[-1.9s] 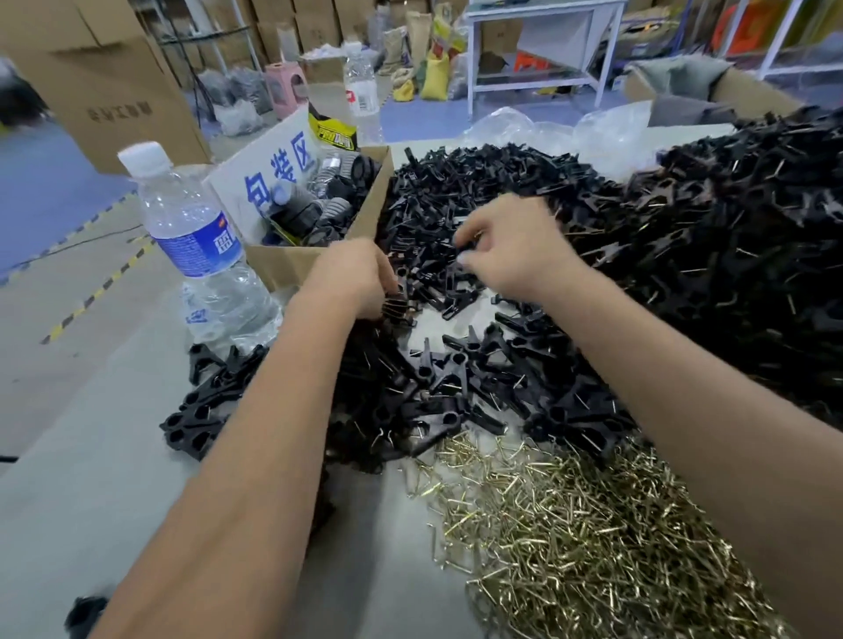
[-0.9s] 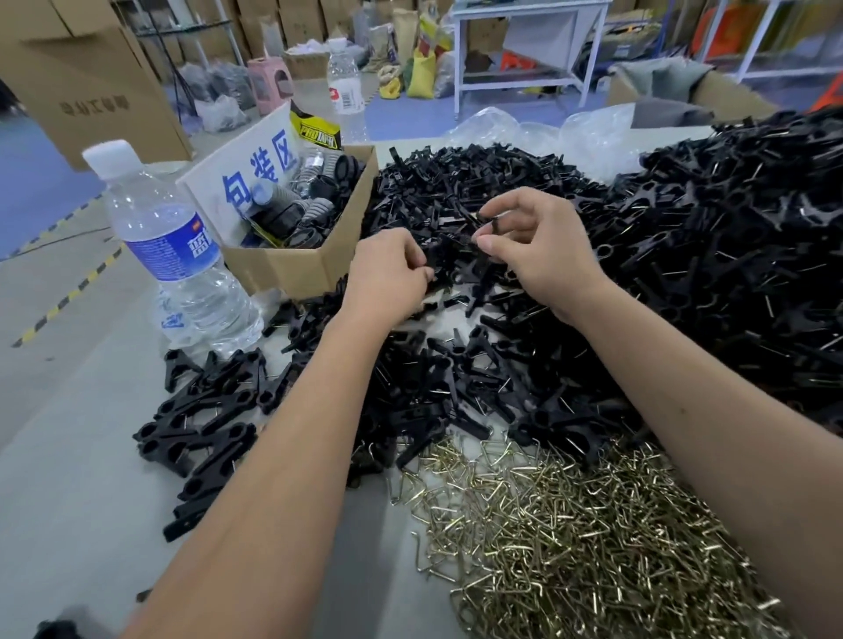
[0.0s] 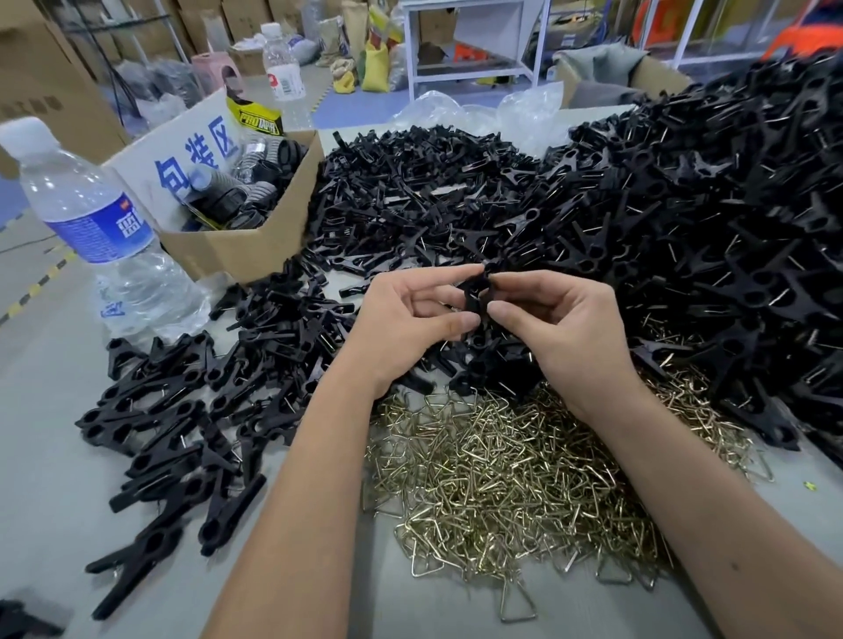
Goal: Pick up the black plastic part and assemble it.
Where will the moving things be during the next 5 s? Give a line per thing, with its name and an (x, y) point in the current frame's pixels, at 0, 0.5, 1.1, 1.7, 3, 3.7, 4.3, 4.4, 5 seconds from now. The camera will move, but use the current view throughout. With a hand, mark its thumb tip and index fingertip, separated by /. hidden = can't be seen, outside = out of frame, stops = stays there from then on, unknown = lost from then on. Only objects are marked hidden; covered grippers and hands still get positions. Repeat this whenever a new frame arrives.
black plastic clamp half: (472, 292) (473, 291) (445, 292) (430, 268) (496, 299) (479, 301) (489, 320) (496, 320) (587, 148)
black plastic clamp half: (483, 290) (484, 290) (456, 286) (426, 256) (494, 282) (477, 282) (496, 301) (499, 301) (586, 134)
brass wire spring: hidden hidden hidden (442, 383) (511, 286) (493, 288) (499, 310) (504, 311) hidden
left hand: (473, 324)/(475, 268) (477, 322)/(478, 269) (426, 284)/(433, 269) (428, 285)/(414, 266) (484, 323)/(468, 289) (469, 320)/(453, 288) (472, 326)/(438, 280) (477, 332)/(446, 289) (364, 263)/(351, 257)
right hand: (489, 308)/(493, 277) (488, 311)/(490, 279) (480, 304)/(485, 288) (434, 375)/(432, 370) (524, 279)/(530, 274) (511, 275)/(495, 277) (523, 314)/(475, 287) (525, 312)/(478, 289) (567, 159)/(588, 130)

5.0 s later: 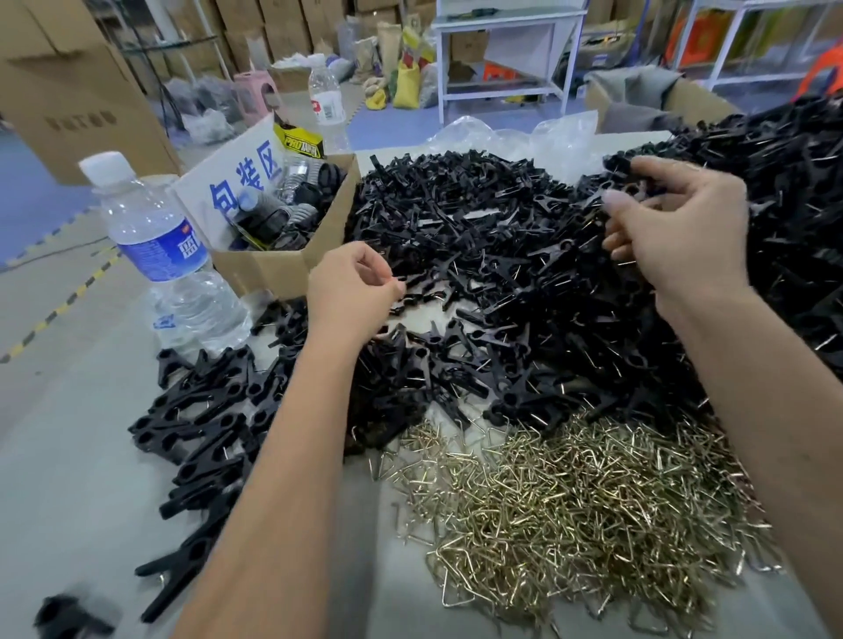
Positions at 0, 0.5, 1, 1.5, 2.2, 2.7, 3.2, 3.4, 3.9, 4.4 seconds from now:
black plastic clamp half: hidden hidden (404, 260) (500, 315) (508, 338) (453, 301) (460, 294) (462, 292) (471, 300) (489, 323)
black plastic clamp half: hidden (403, 286) (440, 250) (520, 313) (520, 331) (453, 291) (455, 282) (457, 281) (468, 289) (486, 308)
brass wire spring: hidden hidden hidden hidden hidden hidden (468, 416) (490, 347) (523, 326) (532, 324)
left hand: (400, 286)/(388, 281) (368, 304)/(371, 299) (421, 278)/(408, 248) (487, 327)/(497, 307) (502, 328)/(506, 293) (454, 304)/(440, 287) (453, 302)/(438, 283) (453, 304)/(440, 283) (457, 309)/(452, 289) (474, 331)/(468, 300)
right hand: (604, 195)/(626, 167) (423, 290)/(397, 279) (432, 263)/(451, 255) (542, 327)/(527, 304) (523, 344)/(529, 337) (448, 451)/(470, 424) (463, 416)/(479, 425) (492, 364)/(501, 371) (522, 350)/(542, 354) (529, 340)/(535, 316)

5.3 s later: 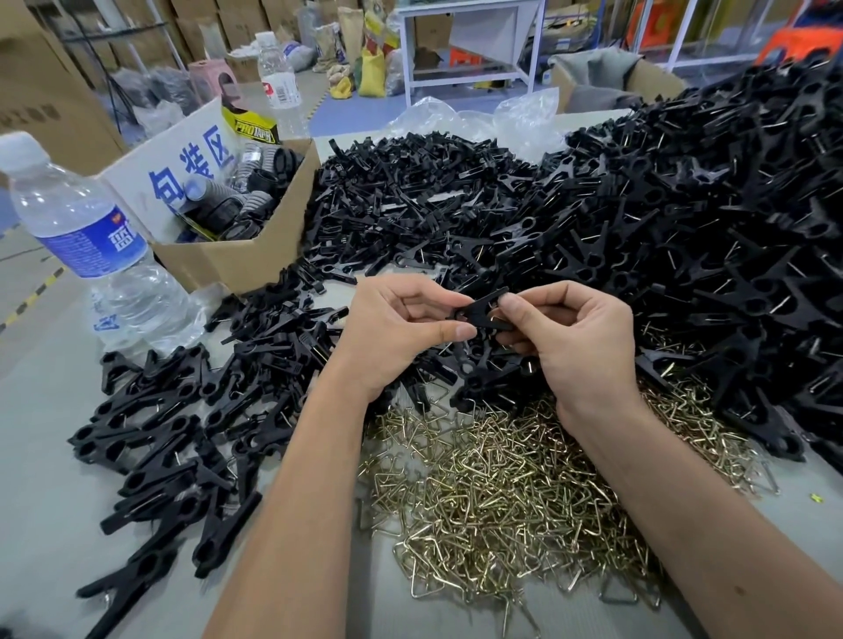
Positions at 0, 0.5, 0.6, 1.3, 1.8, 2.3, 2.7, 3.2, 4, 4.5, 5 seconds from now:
black plastic clamp half: (486, 323) (477, 315) (481, 319) (495, 329) (508, 281) hidden hidden hidden hidden hidden hidden
black plastic clamp half: (485, 304) (476, 297) (481, 297) (499, 310) (512, 262) hidden hidden hidden hidden hidden hidden
brass wire spring: (497, 311) (492, 306) (492, 304) (504, 318) (518, 271) hidden hidden hidden hidden hidden hidden
black plastic clamp half: hidden hidden hidden hidden hidden hidden hidden (351, 219) (455, 303) stops
black plastic clamp half: hidden hidden hidden hidden hidden hidden hidden (397, 210) (477, 297) stops
left hand: (477, 334)/(470, 300) (471, 330)/(462, 294) (469, 330)/(463, 293) (483, 337)/(447, 313) (479, 316)/(451, 301) (318, 275)/(345, 254) (348, 262)/(356, 246) (356, 228)/(352, 235) (454, 312)/(463, 285) stops
right hand: (501, 299)/(511, 303) (501, 308)/(496, 302) (498, 307)/(480, 293) (518, 325)/(481, 301) (522, 277)/(498, 256) (411, 236)/(394, 237) (378, 264)/(380, 243) (402, 204)/(394, 207) (484, 296)/(503, 316) (480, 313)/(483, 307) (483, 307)/(488, 307)

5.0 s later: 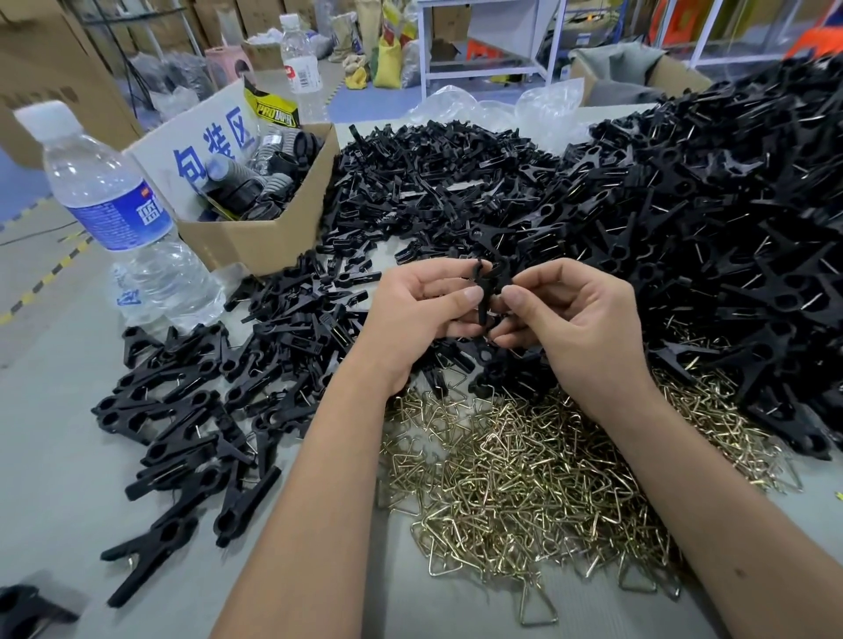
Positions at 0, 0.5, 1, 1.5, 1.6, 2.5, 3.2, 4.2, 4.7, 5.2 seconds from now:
black plastic clamp half: (482, 292) (485, 291) (432, 270) (441, 261) (443, 264) (437, 259) (455, 280) (492, 316) (502, 321) (516, 320)
black plastic clamp half: (497, 281) (497, 285) (431, 260) (435, 250) (438, 254) (433, 249) (452, 266) (492, 301) (502, 305) (514, 302)
brass wire spring: hidden hidden hidden hidden (450, 405) (464, 352) (507, 329) (510, 307) (516, 311) (523, 309)
left hand: (477, 295)/(488, 269) (482, 298)/(486, 267) (440, 280)/(419, 267) (440, 275)/(417, 260) (441, 277)/(418, 260) (437, 276)/(422, 254) (449, 298)/(437, 269) (487, 331)/(483, 294) (491, 333)/(459, 291) (495, 339)/(492, 298)
right hand: (507, 293)/(512, 293) (506, 303)/(503, 299) (451, 398)/(448, 381) (437, 427)/(441, 404) (437, 410)/(454, 408) (469, 352)/(464, 344) (512, 323)/(495, 320) (507, 305)/(527, 290) (526, 298)/(481, 295) (546, 300)/(505, 294)

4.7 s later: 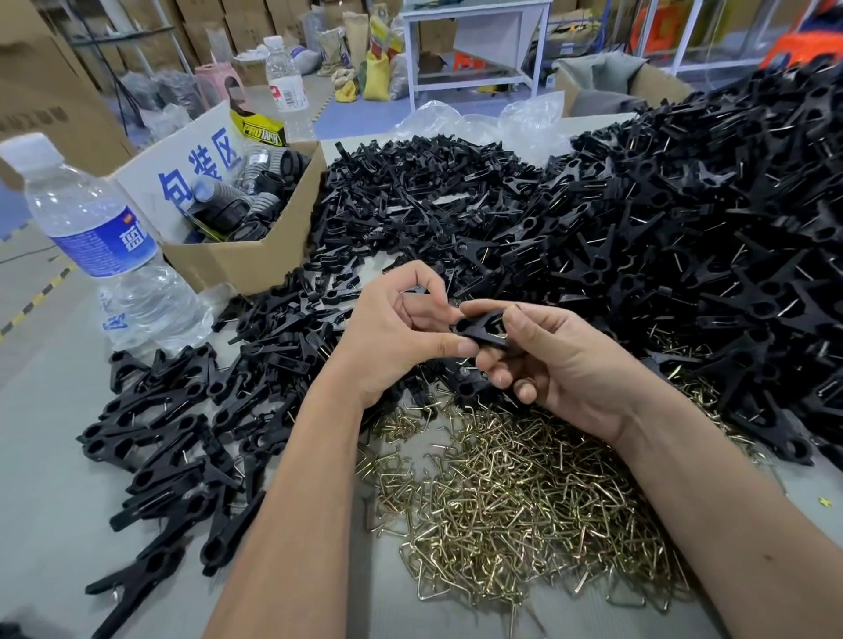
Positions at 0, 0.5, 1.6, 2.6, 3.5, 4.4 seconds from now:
black plastic clamp half: (485, 337) (497, 336) (565, 197) hidden hidden hidden
black plastic clamp half: (485, 321) (495, 319) (567, 185) hidden hidden hidden
black plastic clamp half: hidden hidden hidden hidden (421, 274) (467, 326)
black plastic clamp half: hidden hidden hidden (391, 273) (457, 293) (476, 314)
left hand: (475, 348)/(442, 308) (479, 355)/(474, 314) (433, 286)/(419, 278) (344, 258)/(348, 259) (424, 285)/(419, 264) (451, 316)/(464, 311)
right hand: (506, 315)/(464, 312) (524, 317)/(486, 311) (548, 198)/(560, 178) (383, 278)/(390, 264) (464, 286)/(466, 281) (483, 333)/(485, 318)

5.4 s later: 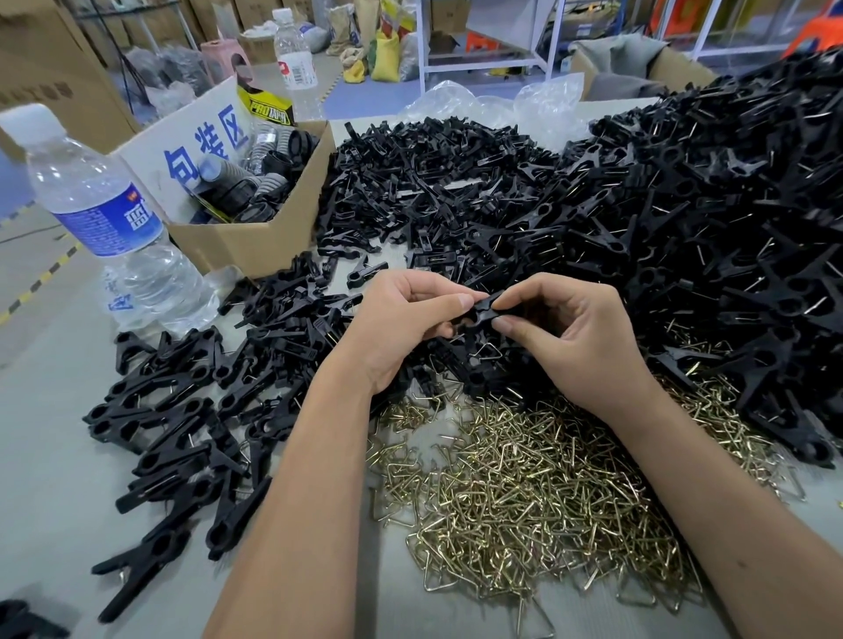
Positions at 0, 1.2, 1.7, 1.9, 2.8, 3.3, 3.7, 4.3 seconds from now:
black plastic clamp half: (479, 316) (457, 284) (483, 310) (486, 314) (509, 312) (523, 312) hidden hidden
black plastic clamp half: (487, 304) (453, 266) (482, 293) (486, 297) (509, 295) (519, 298) hidden hidden
brass wire spring: hidden (482, 329) (496, 301) (499, 305) (520, 300) (530, 304) hidden hidden
left hand: (468, 304)/(479, 299) (455, 301)/(439, 268) (480, 326)/(471, 290) (487, 332)/(478, 295) (485, 318)/(449, 288) (494, 321)/(462, 289) (376, 239)/(369, 227) (388, 251)/(396, 245)
right hand: (494, 325)/(497, 310) (478, 338)/(482, 335) (501, 295)/(510, 303) (497, 301)/(509, 310) (535, 294)/(489, 284) (529, 295)/(511, 288) (556, 139)/(581, 117) (410, 255)/(413, 244)

